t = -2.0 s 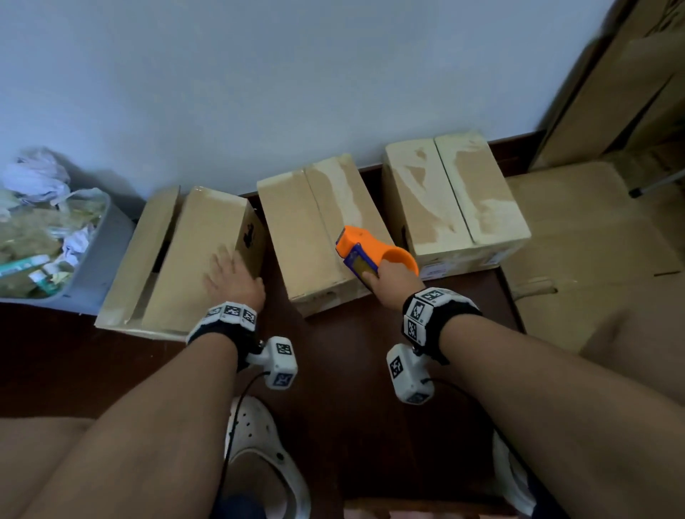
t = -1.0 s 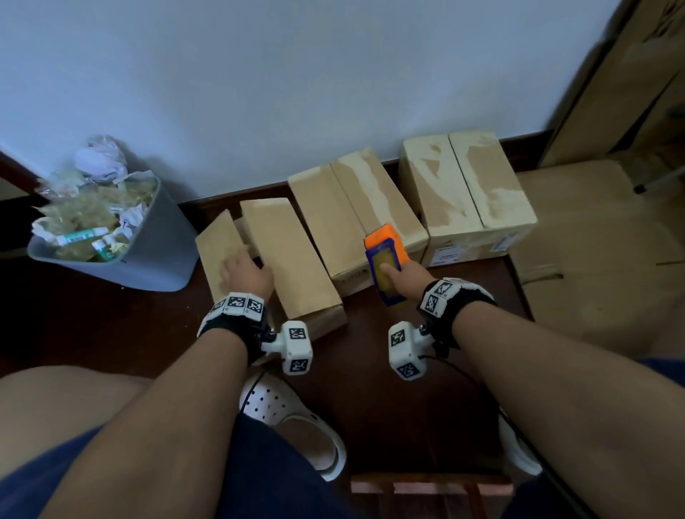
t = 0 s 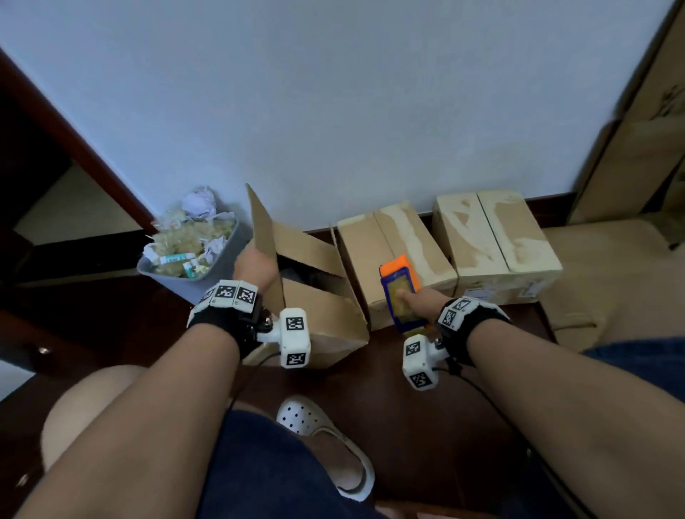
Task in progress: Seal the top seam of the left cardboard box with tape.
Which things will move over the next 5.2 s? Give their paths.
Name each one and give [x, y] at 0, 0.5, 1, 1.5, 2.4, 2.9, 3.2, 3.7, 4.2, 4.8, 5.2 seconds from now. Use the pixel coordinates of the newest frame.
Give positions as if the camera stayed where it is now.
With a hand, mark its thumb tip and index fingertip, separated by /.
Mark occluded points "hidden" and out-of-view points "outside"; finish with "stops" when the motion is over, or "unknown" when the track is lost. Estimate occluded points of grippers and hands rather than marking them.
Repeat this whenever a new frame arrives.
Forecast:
orange and blue tape dispenser: [401, 290] [499, 213] [560, 203] [497, 219] [502, 217] [504, 217] [492, 216] [459, 181] [444, 182] stops
plain brown cardboard box: [307, 291] [376, 200] [446, 222] [432, 231] [441, 245] [445, 249] [445, 249] [434, 244] stops
left hand: [263, 263]/[260, 264] [294, 160]/[306, 156] [467, 201]/[456, 205] [454, 266]/[443, 212] [510, 292]/[487, 250] [430, 281]/[429, 228] [438, 279]/[426, 228] [431, 277]/[430, 226] [430, 278]/[428, 225] [430, 277]/[421, 222] [430, 278]/[422, 224]
right hand: [397, 289]/[410, 307] [487, 222]/[484, 248] [549, 211]/[541, 228] [493, 235]/[504, 240] [522, 233]/[515, 230] [529, 232]/[515, 230] [491, 230]/[503, 229] [460, 195]/[474, 172] [443, 194]/[459, 180] [440, 196]/[457, 181] [444, 193]/[458, 191]

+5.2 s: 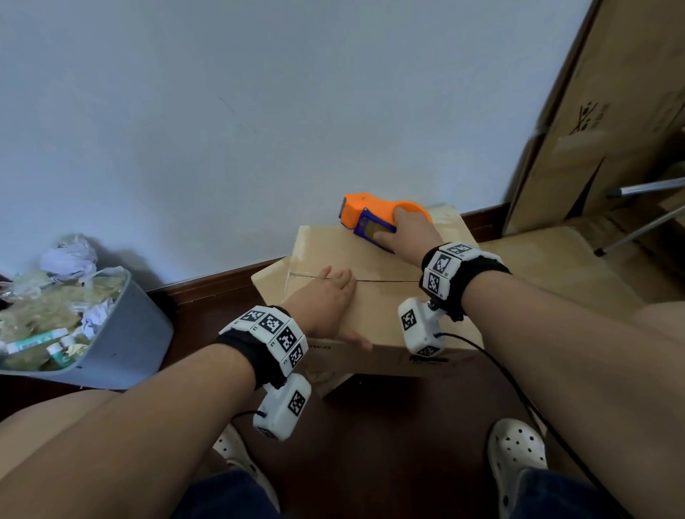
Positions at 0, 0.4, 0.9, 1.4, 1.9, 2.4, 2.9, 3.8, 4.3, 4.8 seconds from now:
orange and blue tape dispenser: [378, 219] [378, 253] [375, 260] [375, 261] [373, 262] [370, 264] [360, 264] [362, 258] [368, 267] [356, 268]
left hand: [370, 347]/[356, 272] [376, 345]/[358, 272] [376, 343]/[359, 274] [308, 259]/[317, 263] [335, 258]/[338, 259] [325, 254]/[329, 261] [296, 244]/[304, 254] [295, 226]/[296, 238] [275, 238]/[278, 250] [273, 249]/[276, 259]
right hand: [377, 234]/[393, 229] [374, 213]/[409, 244] [365, 226]/[401, 247] [365, 228]/[401, 250] [361, 232]/[391, 256] [356, 232]/[369, 246] [345, 235]/[364, 253] [344, 230]/[377, 253] [343, 242]/[381, 257] [331, 241]/[368, 247]

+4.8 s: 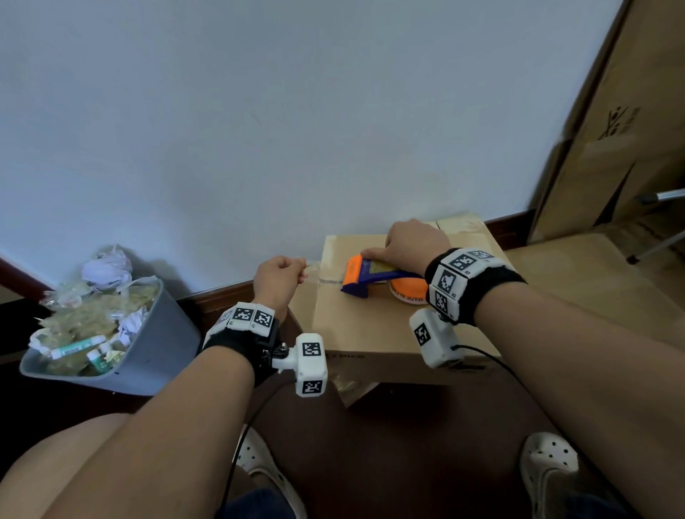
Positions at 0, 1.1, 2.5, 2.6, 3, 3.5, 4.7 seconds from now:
orange and blue tape dispenser: [386, 277] [378, 261] [383, 248] [374, 247] [351, 264] [351, 266] [352, 270]
left hand: [303, 258]/[306, 268] [290, 232]/[293, 243] [275, 232]/[278, 235] [269, 226]/[273, 230] [264, 240]/[270, 246] [268, 256]/[272, 259] [310, 286]/[311, 289]
right hand: [361, 251]/[399, 256] [354, 227]/[392, 236] [348, 214]/[382, 237] [346, 220]/[380, 243] [336, 240]/[370, 259] [338, 242]/[377, 257] [340, 254]/[373, 264]

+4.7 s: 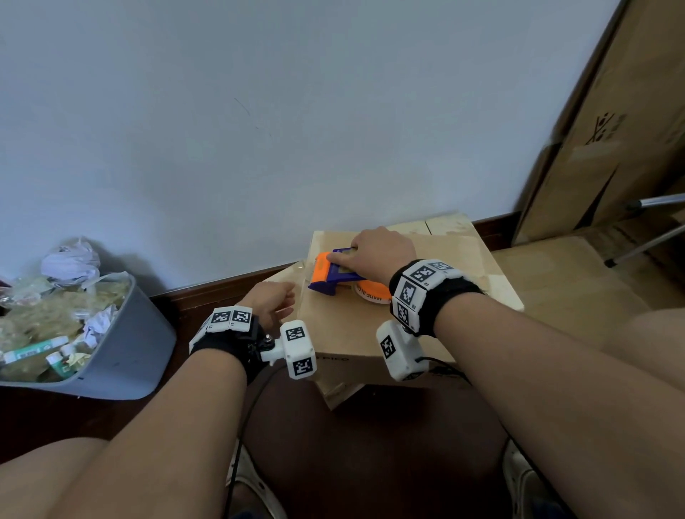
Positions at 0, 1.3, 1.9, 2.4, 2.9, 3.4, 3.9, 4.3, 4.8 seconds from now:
orange and blue tape dispenser: [351, 275] [348, 275] [435, 288] stops
plain brown cardboard box: [391, 303] [392, 305] [397, 308] [363, 308] [385, 317] [395, 309] [389, 295] [382, 277] [382, 275]
left hand: [297, 285]/[298, 288] [305, 277]/[313, 297] [298, 293]/[302, 321] [284, 308]/[247, 298] [329, 347]/[338, 329] [374, 361]/[333, 298] [382, 366]/[365, 303] [381, 336]/[368, 289] [377, 328]/[364, 284]
right hand: [330, 253]/[364, 264] [343, 243]/[357, 243] [429, 240]/[440, 237] [450, 286]/[465, 269] [436, 317]/[458, 302] [429, 326]/[461, 298] [420, 322]/[453, 283] [409, 306]/[446, 266] [402, 324]/[415, 275]

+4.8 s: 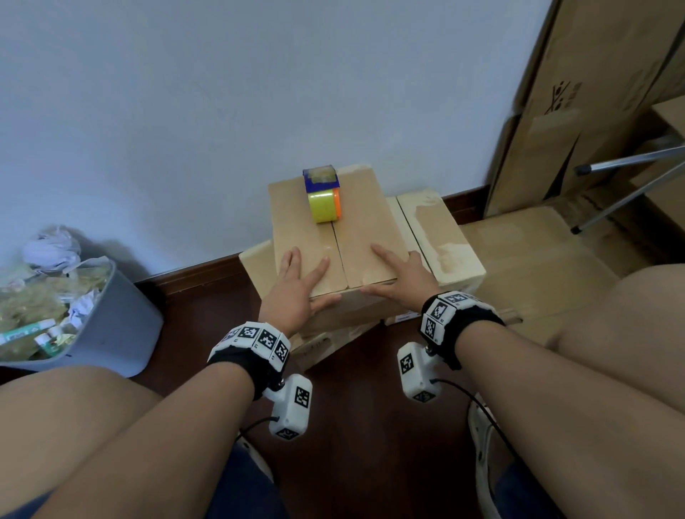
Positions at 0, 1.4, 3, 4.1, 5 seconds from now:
orange and blue tape dispenser: [322, 194] [322, 194] [319, 193] [337, 271] [355, 327]
left hand: [338, 294]/[326, 255] [339, 294]/[346, 263] [337, 290]/[346, 264] [330, 288]/[340, 263] [336, 281]/[347, 253]
right hand: [361, 289]/[374, 244] [360, 287]/[373, 244] [325, 171]/[331, 185] [347, 252]/[340, 273] [361, 314]/[355, 329]

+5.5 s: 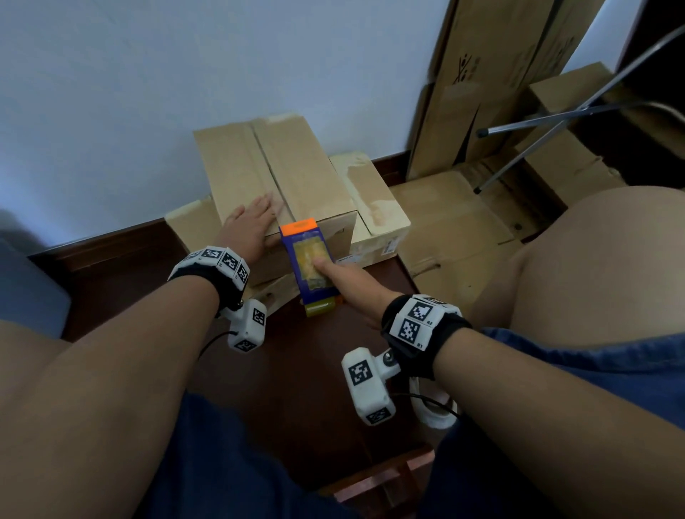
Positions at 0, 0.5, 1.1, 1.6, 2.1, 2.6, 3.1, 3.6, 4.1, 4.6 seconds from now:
left hand: [278, 233]/[280, 199] [276, 241]/[274, 206] [277, 238]/[272, 206] [270, 245]/[284, 208] [272, 247]/[285, 207] [257, 190]/[265, 182] [233, 150]/[213, 145] [252, 150]/[227, 123] [261, 155]/[233, 125] [259, 157]/[240, 134]
right hand: [314, 260]/[307, 273] [309, 265]/[305, 277] [305, 255]/[311, 286] [304, 272]/[315, 281] [323, 274]/[321, 272] [340, 167]/[337, 156] [292, 138]/[294, 129] [275, 136]/[283, 110] [262, 151]/[278, 113] [265, 156]/[276, 125]

